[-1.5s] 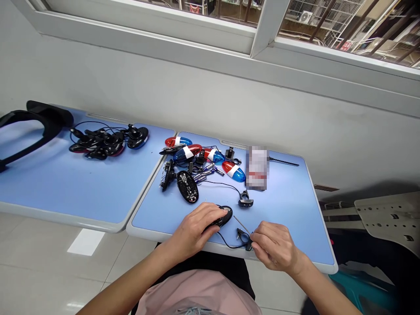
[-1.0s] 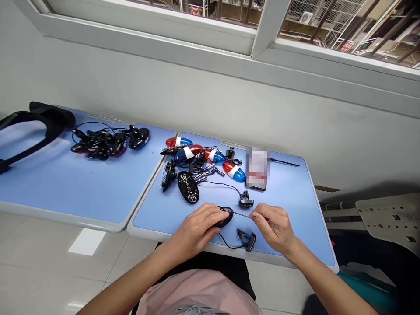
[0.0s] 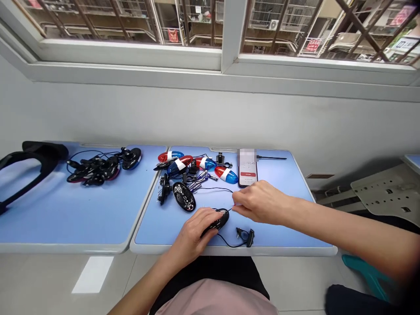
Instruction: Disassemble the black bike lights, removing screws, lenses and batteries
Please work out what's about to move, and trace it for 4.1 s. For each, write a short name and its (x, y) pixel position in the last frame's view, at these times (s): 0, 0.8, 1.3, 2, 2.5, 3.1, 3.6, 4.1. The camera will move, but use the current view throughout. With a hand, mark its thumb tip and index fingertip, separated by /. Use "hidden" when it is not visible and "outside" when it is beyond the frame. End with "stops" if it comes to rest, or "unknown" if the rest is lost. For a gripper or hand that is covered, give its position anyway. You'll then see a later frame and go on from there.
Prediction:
right hand: (235, 207)/(238, 205) (248, 206)/(242, 214) (233, 210)/(243, 204) (234, 207)/(243, 204) (241, 211)/(237, 208) (236, 207)/(246, 202) (231, 210)/(232, 207) (223, 201)/(236, 195)

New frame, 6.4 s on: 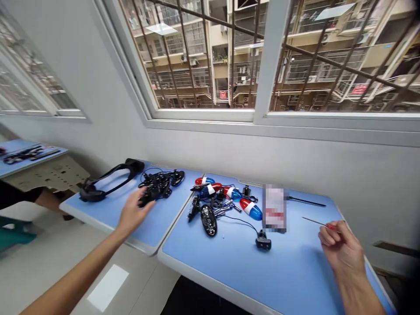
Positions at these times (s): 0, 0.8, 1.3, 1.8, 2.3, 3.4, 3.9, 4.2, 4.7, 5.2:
red-handled screwdriver: (322, 224) (313, 223) (308, 223) (310, 230) (276, 228) hidden hidden hidden hidden hidden
black bike light base with wired switch: (209, 220) (209, 220) (210, 220) (224, 248) (225, 245) (225, 245) (223, 245) (230, 250) stops
blue and silver battery: hidden hidden hidden hidden (204, 214) (203, 226) (192, 238) (210, 247) stops
blue and silver battery: hidden hidden hidden hidden hidden (234, 228) (232, 224) (230, 226) (218, 233) (220, 237)
left hand: (154, 200)/(146, 189) (172, 206)/(175, 192) (204, 220)/(216, 217) (222, 262)/(227, 241) (201, 220)/(204, 216) (201, 228)/(202, 228) (206, 234)/(195, 248) (219, 256)/(215, 233) stops

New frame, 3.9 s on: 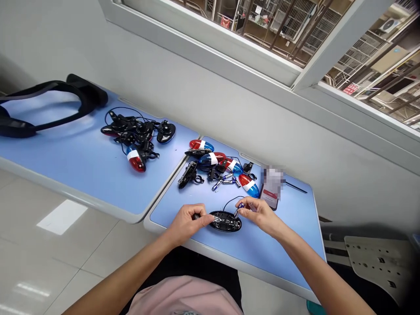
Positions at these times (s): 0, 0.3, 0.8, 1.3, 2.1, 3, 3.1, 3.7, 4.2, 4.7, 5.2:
blue and silver battery: (197, 216) (211, 221) (211, 219) (212, 218) (211, 219) (220, 261) (215, 264) (220, 240) (223, 224) (218, 221) (218, 220)
blue and silver battery: (241, 207) (236, 206) (223, 211) (224, 214) (228, 219) (232, 262) (230, 264) (231, 262) (230, 222) (227, 220) (227, 217)
left hand: (216, 216)/(200, 225) (220, 230)/(218, 209) (220, 230)/(220, 209) (220, 228)/(218, 210) (215, 226)/(217, 202) (229, 263)/(229, 264) (225, 264)/(226, 264) (234, 269)/(233, 272) (214, 227)/(221, 213) (217, 228)/(220, 214) (216, 225)/(219, 213)
right hand: (236, 210)/(236, 209) (234, 209)/(235, 202) (227, 213)/(222, 208) (227, 216)/(222, 210) (236, 224)/(233, 212) (241, 261)/(234, 256) (237, 262)/(232, 255) (233, 264)/(227, 254) (241, 230)/(231, 226) (238, 230)/(228, 225) (233, 228)/(228, 223)

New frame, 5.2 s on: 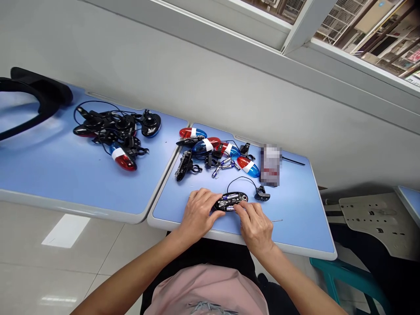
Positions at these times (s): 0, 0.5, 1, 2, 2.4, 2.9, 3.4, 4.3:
red-handled screwdriver: (276, 220) (269, 213) (266, 227) (290, 183) (298, 174) (307, 164) (279, 183) (274, 190)
black bike light base with wired switch: (231, 202) (230, 202) (231, 201) (234, 199) (232, 198) (232, 198) (222, 202) (223, 204)
red, white and blue lens cover: (249, 166) (249, 166) (249, 166) (249, 166) (249, 166) (256, 158) (228, 197) (224, 197)
blue and silver battery: (224, 204) (226, 208) (226, 205) (233, 202) (233, 202) (233, 202) hidden hidden
left hand: (223, 209)/(224, 197) (223, 207)/(223, 196) (222, 205)/(224, 196) (221, 209)/(227, 191) (199, 179)/(203, 168) (205, 189)/(210, 179) (213, 205)/(218, 186) (219, 205)/(221, 186)
right hand: (241, 209)/(235, 206) (242, 208)/(231, 204) (234, 216)/(228, 207) (251, 172)/(247, 171) (260, 159)/(259, 158) (262, 166)/(264, 158) (238, 201)/(228, 188) (233, 203)/(224, 188)

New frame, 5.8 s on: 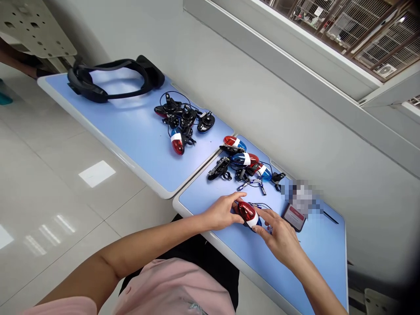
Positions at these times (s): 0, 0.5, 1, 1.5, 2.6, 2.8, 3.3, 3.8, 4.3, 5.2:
red-handled screwdriver: hidden (306, 259) (303, 266) (299, 274) (329, 274) (333, 279) (316, 264) (301, 251) (295, 246) (294, 244)
black bike light base with wired switch: (244, 220) (241, 224) (257, 227) (247, 219) (244, 218) (246, 220) (245, 219) (242, 218) stops
red, white and blue lens cover: (248, 214) (246, 219) (253, 235) (249, 230) hidden hidden hidden hidden hidden hidden
left hand: (244, 223)/(248, 194) (240, 221)/(243, 206) (241, 232)/(248, 216) (235, 220)/(245, 211) (238, 222)/(248, 210) (239, 223)/(248, 211) (239, 223)/(249, 210) (238, 223)/(249, 209) stops
right hand: (255, 222)/(251, 208) (259, 227)/(262, 207) (259, 248)/(257, 232) (266, 245)/(258, 236) (285, 241)/(279, 239) (287, 241)/(282, 241) (280, 235)/(271, 233) (260, 227)/(256, 229) (252, 224)/(250, 228) (256, 224)/(251, 225)

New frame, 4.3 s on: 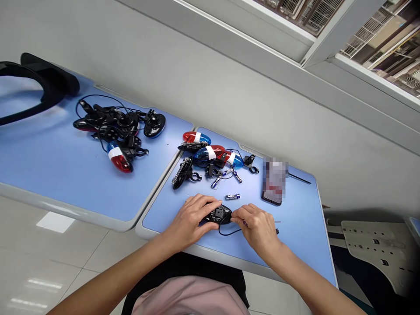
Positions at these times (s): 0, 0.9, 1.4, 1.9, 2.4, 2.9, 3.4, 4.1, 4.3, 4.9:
red-handled screwdriver: (276, 221) (274, 220) (278, 221) (277, 219) (283, 223) (281, 225) (279, 227) (280, 222) (280, 225) (295, 225)
right hand: (234, 215)/(233, 219) (237, 214)/(232, 217) (239, 215)/(237, 223) (239, 213)/(237, 219) (243, 213)/(241, 219) (244, 219)/(240, 225) (241, 220)/(240, 226) (240, 216)/(239, 223) (240, 216)/(238, 224) (311, 213)/(289, 204)

